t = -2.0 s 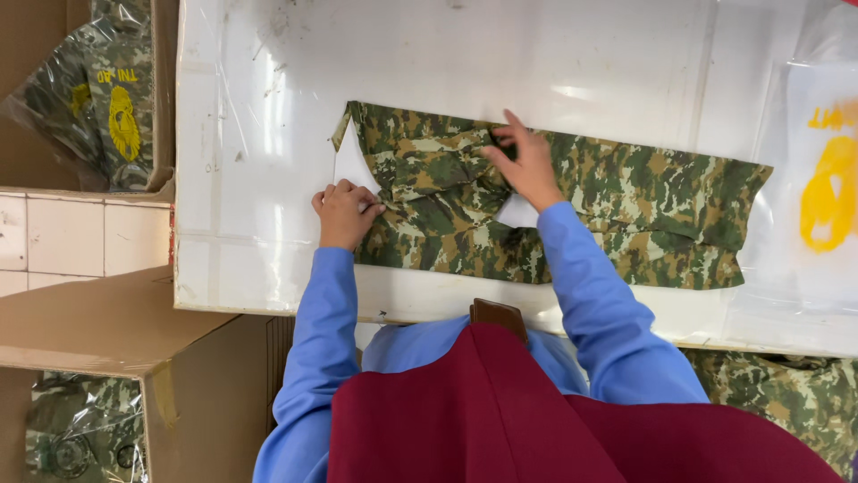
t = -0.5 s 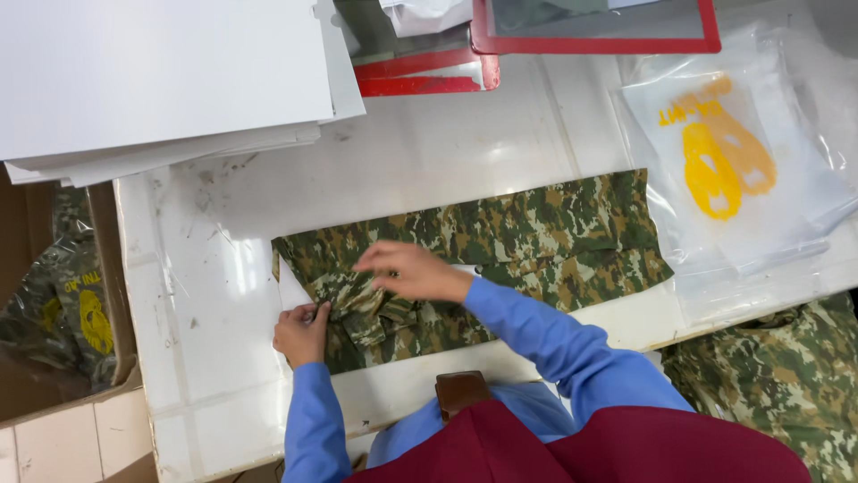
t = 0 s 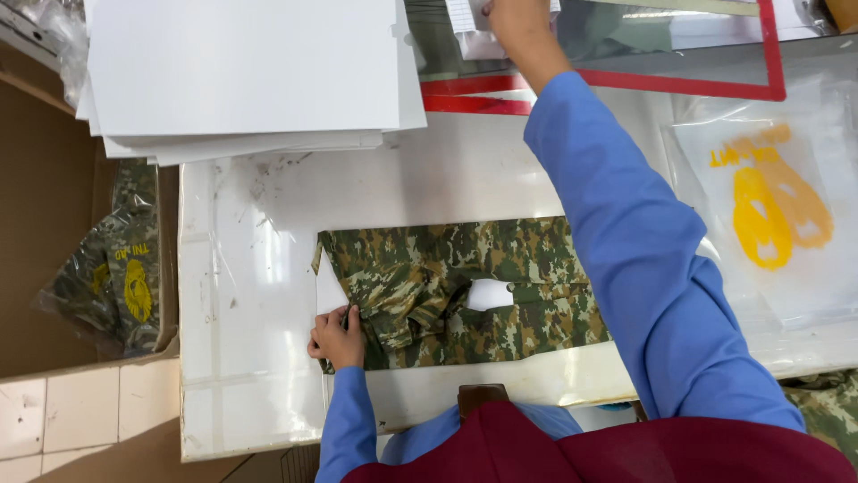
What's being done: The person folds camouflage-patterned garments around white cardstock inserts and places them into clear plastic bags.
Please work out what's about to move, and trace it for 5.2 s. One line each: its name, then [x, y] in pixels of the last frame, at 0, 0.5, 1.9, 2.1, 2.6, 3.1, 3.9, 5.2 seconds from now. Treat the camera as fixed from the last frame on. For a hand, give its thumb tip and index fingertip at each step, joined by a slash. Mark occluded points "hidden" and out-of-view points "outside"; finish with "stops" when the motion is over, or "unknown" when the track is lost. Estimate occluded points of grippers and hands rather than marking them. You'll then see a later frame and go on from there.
camouflage shirt: [489, 268] [506, 274] [522, 274] [524, 280] [468, 271] [378, 278] [444, 252] [465, 286]
white cardstock insert: [416, 295] [413, 294] [421, 294] [418, 293] [373, 293] [407, 315] [457, 348] [495, 376]
clear plastic bag with yellow emblem: [764, 215] [764, 215] [764, 215] [764, 215] [764, 215] [764, 215] [764, 215] [453, 233]
left hand: [355, 307]/[347, 313] [355, 308]/[348, 313] [358, 311]/[354, 318] [356, 308]/[351, 313] [314, 321]/[289, 324] [292, 338]/[295, 338] [407, 338]/[386, 327] [433, 303]/[419, 289]

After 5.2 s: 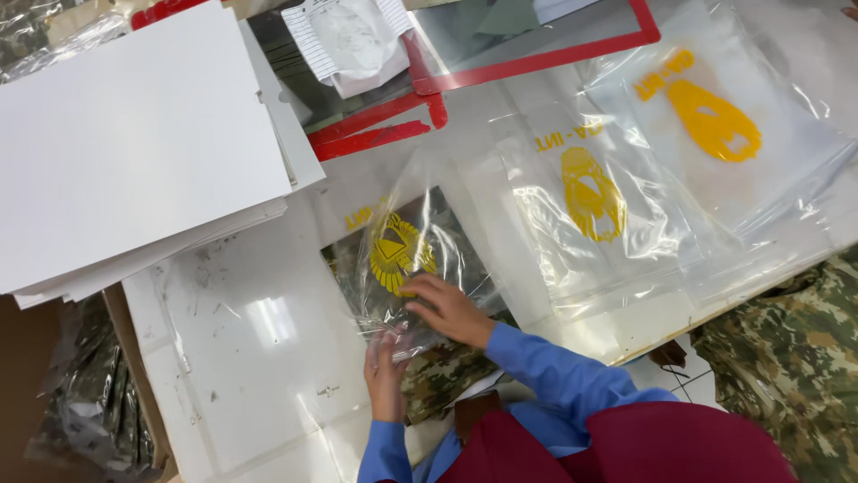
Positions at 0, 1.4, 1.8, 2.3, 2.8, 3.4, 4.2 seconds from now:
clear plastic bag with yellow emblem: [402, 255] [406, 293] [414, 293] [393, 304] [380, 263] [365, 188] [356, 232]
left hand: [389, 338]/[378, 325] [395, 375]/[396, 379] [439, 372]/[412, 382] [368, 421]/[362, 393] [320, 367]/[302, 335] [315, 240]/[300, 227] [366, 312]/[351, 305]
right hand: [418, 299]/[407, 286] [406, 403]/[400, 379] [424, 350]/[429, 357] [484, 332]/[464, 326] [474, 250]/[470, 236] [423, 176]/[424, 169] [427, 202]/[430, 197]

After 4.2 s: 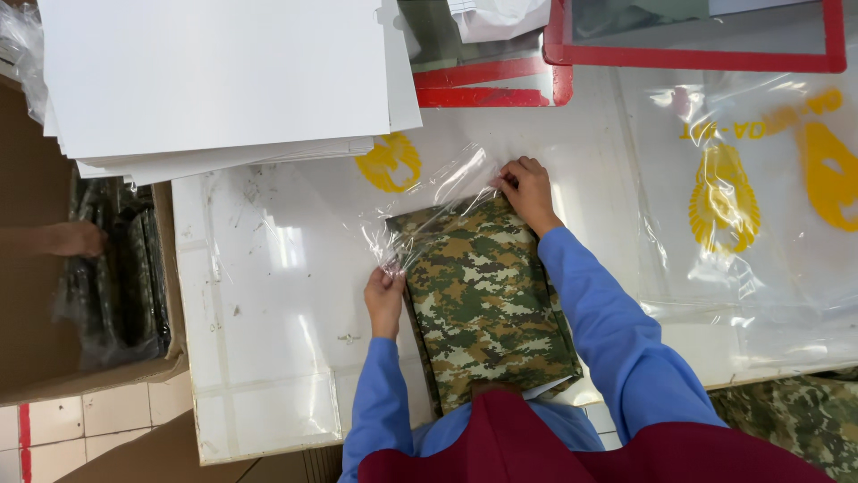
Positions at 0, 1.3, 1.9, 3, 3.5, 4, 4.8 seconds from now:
camouflage shirt: [483, 298] [483, 298] [483, 298] [483, 298] [457, 323] outside [50, 482]
white cardstock insert: [543, 389] [543, 389] [543, 389] hidden hidden [442, 455] outside
clear plastic bag with yellow emblem: [409, 188] [424, 183] [421, 160] [436, 166] [452, 302] [429, 343] [117, 357]
left hand: [402, 273]/[388, 261] [516, 203]/[518, 199] [402, 240]/[397, 210] [388, 256]/[389, 228] [400, 419]/[411, 380] [335, 474]/[328, 412] outside
right hand: [498, 180]/[502, 176] [516, 202]/[531, 181] [515, 190]/[512, 187] [523, 224]/[513, 215] [554, 387]/[543, 367] [589, 373]/[570, 350] [246, 399]/[202, 409]

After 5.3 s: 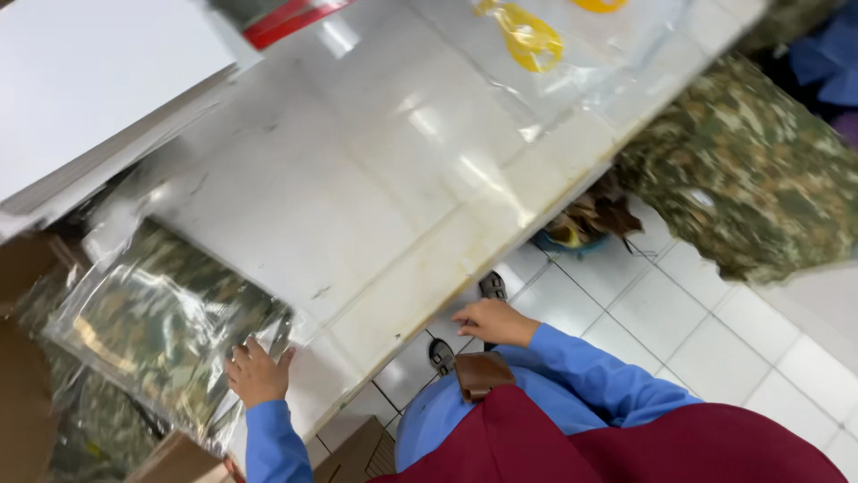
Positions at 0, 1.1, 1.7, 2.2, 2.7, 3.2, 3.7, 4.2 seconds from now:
camouflage shirt: [174, 322] hidden hidden [146, 352] stops
clear plastic bag with yellow emblem: [172, 319] hidden hidden [143, 350] stops
camouflage shirt: [744, 174] [753, 141] outside outside [597, 95] [325, 144] [347, 182] [340, 176]
left hand: [292, 348]/[251, 339] [554, 250]/[551, 230] [750, 201]/[746, 152] [665, 181]/[647, 160] [234, 316]/[238, 293] [347, 260]/[308, 255] [335, 280]/[301, 275] [228, 224]/[194, 219]
right hand: [458, 333]/[450, 320] [840, 214]/[853, 170] [800, 158]/[802, 164] outside outside [430, 158]/[426, 131] [466, 142]/[456, 122] [403, 96]/[397, 69]

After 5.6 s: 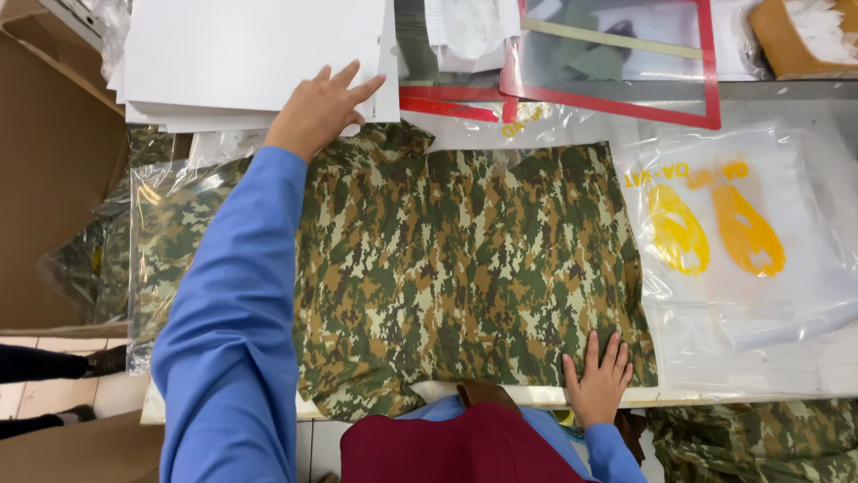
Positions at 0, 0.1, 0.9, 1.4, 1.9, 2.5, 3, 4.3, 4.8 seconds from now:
camouflage shirt: [456, 268] [456, 268] [456, 268] [456, 268] [456, 268] [456, 268] [442, 264] [469, 236] [465, 258]
white cardstock insert: [252, 51] [256, 37] [431, 189] [471, 261] [367, 253] [363, 261] [357, 264] [371, 240] [373, 260]
left hand: [356, 113]/[379, 75] [356, 106]/[366, 87] [491, 312]/[501, 306] [339, 373]/[292, 362] [288, 350]/[256, 338] [289, 387]/[235, 406] [368, 418]/[357, 426] [343, 247]/[332, 253] [334, 245]/[306, 233]
right hand: [567, 357]/[594, 331] [565, 357]/[592, 331] [564, 299]/[535, 265] [507, 283]/[547, 275] [416, 266]/[450, 248] [418, 281]/[454, 263] [415, 281]/[449, 261] [627, 241]/[633, 238] [635, 257]/[651, 231]

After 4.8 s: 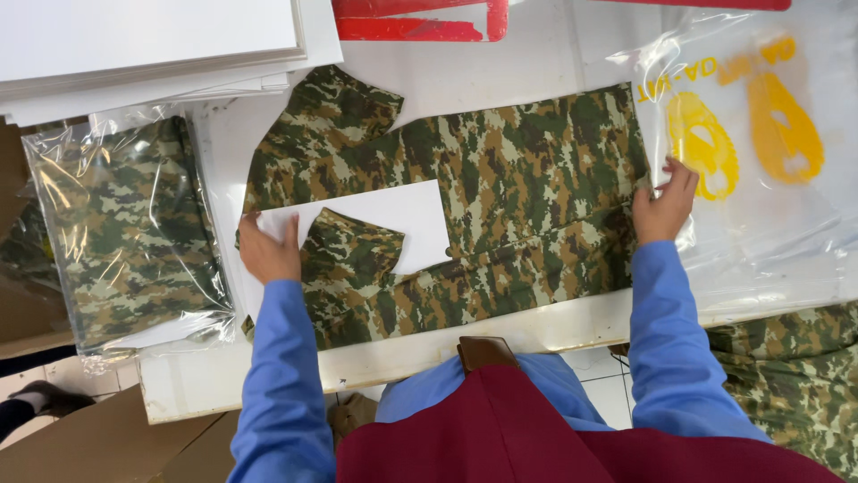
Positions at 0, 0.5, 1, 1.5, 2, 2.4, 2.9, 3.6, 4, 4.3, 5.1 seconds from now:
camouflage shirt: [449, 221] [449, 235] [442, 262] [526, 232] [540, 245] [550, 247] [544, 246] [540, 239] [529, 238] stops
white cardstock insert: [342, 241] [342, 241] [346, 284] [424, 235] [418, 236] [426, 231] [424, 236] [420, 236] [420, 229] stops
left hand: [297, 221]/[259, 216] [286, 182]/[283, 183] [309, 313]/[305, 306] [386, 259]/[383, 250] [366, 256]/[345, 243] [371, 251]/[359, 253] [370, 241]/[361, 246] [368, 241]/[358, 243] [368, 240]/[359, 238] [366, 244]/[358, 249] [364, 243]/[360, 249]
right hand: [643, 190]/[664, 160] [620, 133]/[615, 125] [611, 198]/[627, 194] [688, 185]/[724, 147] [424, 157]/[436, 175] [386, 258]/[386, 228] [383, 244]/[387, 237] [379, 262]/[367, 250] outside outside outside

